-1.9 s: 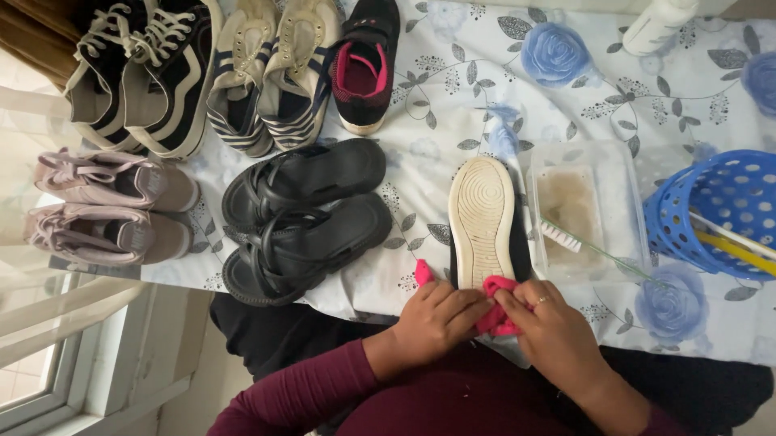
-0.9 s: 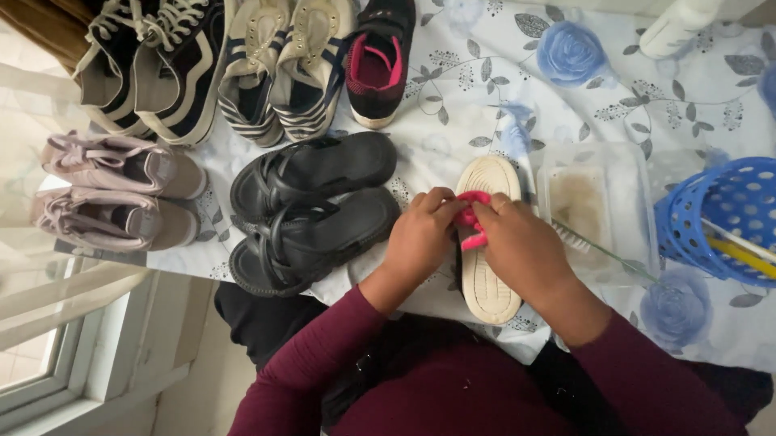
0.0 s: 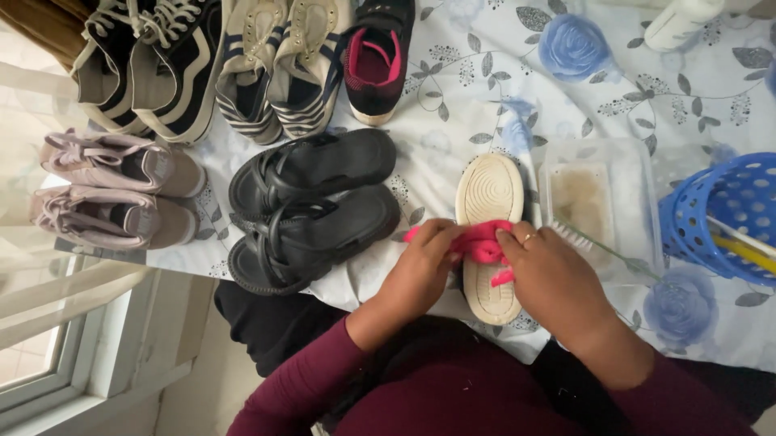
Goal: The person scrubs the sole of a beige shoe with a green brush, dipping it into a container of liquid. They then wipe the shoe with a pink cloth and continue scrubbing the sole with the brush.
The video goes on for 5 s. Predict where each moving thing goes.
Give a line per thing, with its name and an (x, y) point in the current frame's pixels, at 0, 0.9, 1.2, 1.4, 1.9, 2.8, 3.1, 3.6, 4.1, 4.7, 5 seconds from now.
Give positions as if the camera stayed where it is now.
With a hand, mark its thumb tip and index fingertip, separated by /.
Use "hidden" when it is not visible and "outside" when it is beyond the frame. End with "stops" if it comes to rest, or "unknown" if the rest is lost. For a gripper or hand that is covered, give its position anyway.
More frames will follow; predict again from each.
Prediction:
pink cloth: (483, 242) (498, 303) (503, 316) (500, 326) (492, 300) (425, 246) (429, 240) (416, 252) stops
black shoe with beige sole: (491, 237) (492, 231) (494, 234) (495, 231) (495, 196) stops
green brush with white bristles: (597, 246) (597, 246) (597, 246) (597, 246) (597, 246) (597, 246) (597, 246) (604, 240) (599, 225) (583, 205) (568, 216)
left hand: (455, 252)/(466, 227) (493, 316)/(486, 281) (486, 319)/(493, 303) (483, 323)/(494, 313) (475, 304)/(480, 291) (430, 250)/(429, 242) (447, 271)/(448, 244) (559, 267)/(570, 265) (558, 261)/(563, 275) (554, 262)/(563, 282) (560, 269)/(565, 282)
right hand: (526, 261)/(503, 237) (517, 334)/(501, 276) (501, 341)/(506, 298) (500, 329)/(505, 306) (493, 297)/(491, 284) (444, 303)/(429, 267) (560, 288)/(553, 247) (641, 258)/(617, 217) (631, 245)/(621, 205) (609, 255)/(589, 240) (598, 261)/(584, 222)

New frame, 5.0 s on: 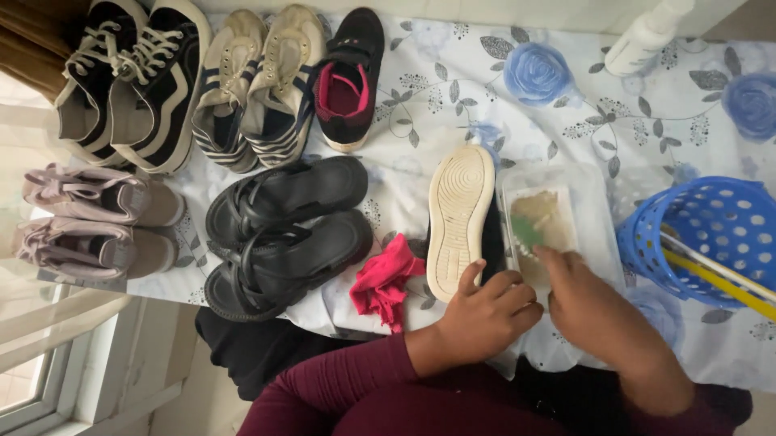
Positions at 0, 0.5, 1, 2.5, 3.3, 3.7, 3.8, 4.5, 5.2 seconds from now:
green brush with white bristles: (533, 241) (546, 234) (551, 233) (501, 258) (497, 270) (497, 273) stops
left hand: (523, 295)/(528, 308) (531, 298)/(534, 304) (526, 304)/(532, 304) (436, 317)/(455, 238) (443, 313)/(462, 238) (443, 311)/(461, 239) stops
right hand: (564, 284)/(551, 245) (563, 284)/(549, 234) (557, 268)/(554, 232) (526, 276)/(513, 268) (524, 287)/(509, 273) (503, 312)/(504, 287) (503, 309)/(504, 286) (516, 314)/(514, 289) (512, 305)/(512, 281)

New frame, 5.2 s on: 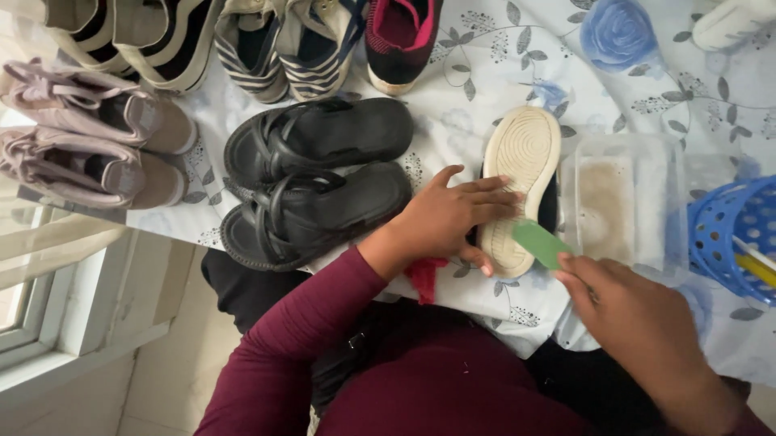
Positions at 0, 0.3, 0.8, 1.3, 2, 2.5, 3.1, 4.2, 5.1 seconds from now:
green brush with white bristles: (553, 253) (561, 261) (548, 254) (532, 262) (555, 276) (556, 281) (539, 268) (529, 280) (532, 275)
left hand: (494, 278)/(516, 208) (492, 280)/(517, 208) (488, 279)/(518, 208) (488, 284)/(516, 205) (486, 286)/(519, 205) (483, 287)/(517, 207) (481, 286)/(516, 207) (479, 284)/(518, 207) (468, 286)/(518, 208)
right hand: (565, 284)/(566, 259) (574, 295)/(573, 270) (559, 284)/(560, 259) (545, 292)/(544, 268) (574, 304)/(567, 277) (574, 309)/(567, 283) (559, 297)/(553, 275) (554, 309)/(540, 286) (556, 289)/(560, 291)

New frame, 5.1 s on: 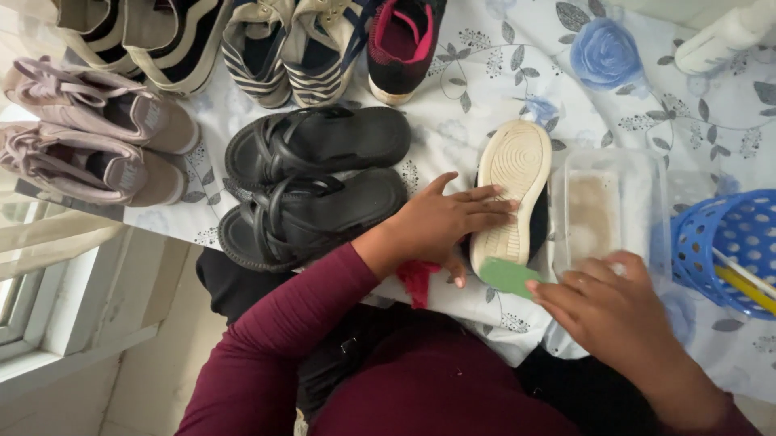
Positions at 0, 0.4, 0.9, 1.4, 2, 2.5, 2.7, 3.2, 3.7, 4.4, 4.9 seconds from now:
green brush with white bristles: (523, 282) (550, 286) (547, 276) (549, 285) (551, 289) (540, 226) (541, 262) (529, 235) (532, 275) (533, 269) (528, 283)
left hand: (461, 292)/(511, 218) (466, 293)/(511, 218) (476, 293)/(514, 217) (482, 284)/(513, 216) (485, 275)/(510, 205) (485, 278)/(509, 190) stops
right hand: (545, 296)/(550, 298) (572, 306)/(564, 299) (566, 301)/(560, 289) (567, 307)/(561, 294) (564, 314)/(558, 298) (552, 251)/(550, 240) (551, 290)/(549, 273) (538, 261)/(537, 248) (546, 301)/(545, 282) (541, 294)/(539, 275) (537, 310)/(535, 287)

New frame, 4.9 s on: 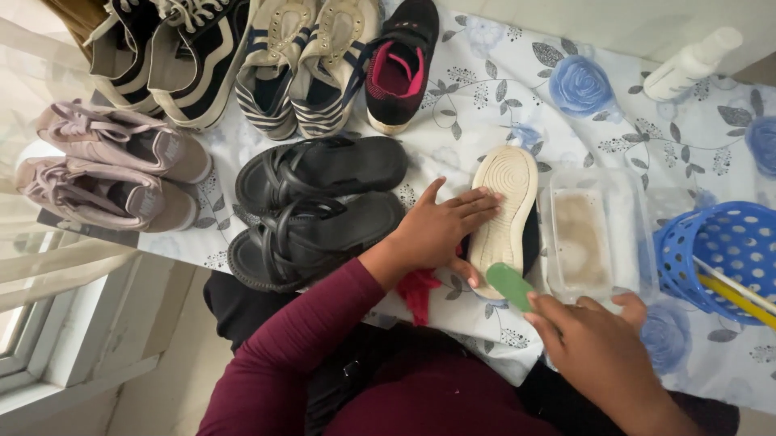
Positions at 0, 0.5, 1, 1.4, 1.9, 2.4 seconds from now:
green brush with white bristles: (521, 294) (525, 256) (529, 252) (545, 282) (537, 293) (532, 286)
right hand: (531, 319)/(529, 297) (538, 282)/(533, 269) (546, 276)/(539, 262) (557, 307)/(550, 292) (543, 318)/(540, 298) (543, 308)/(538, 291)

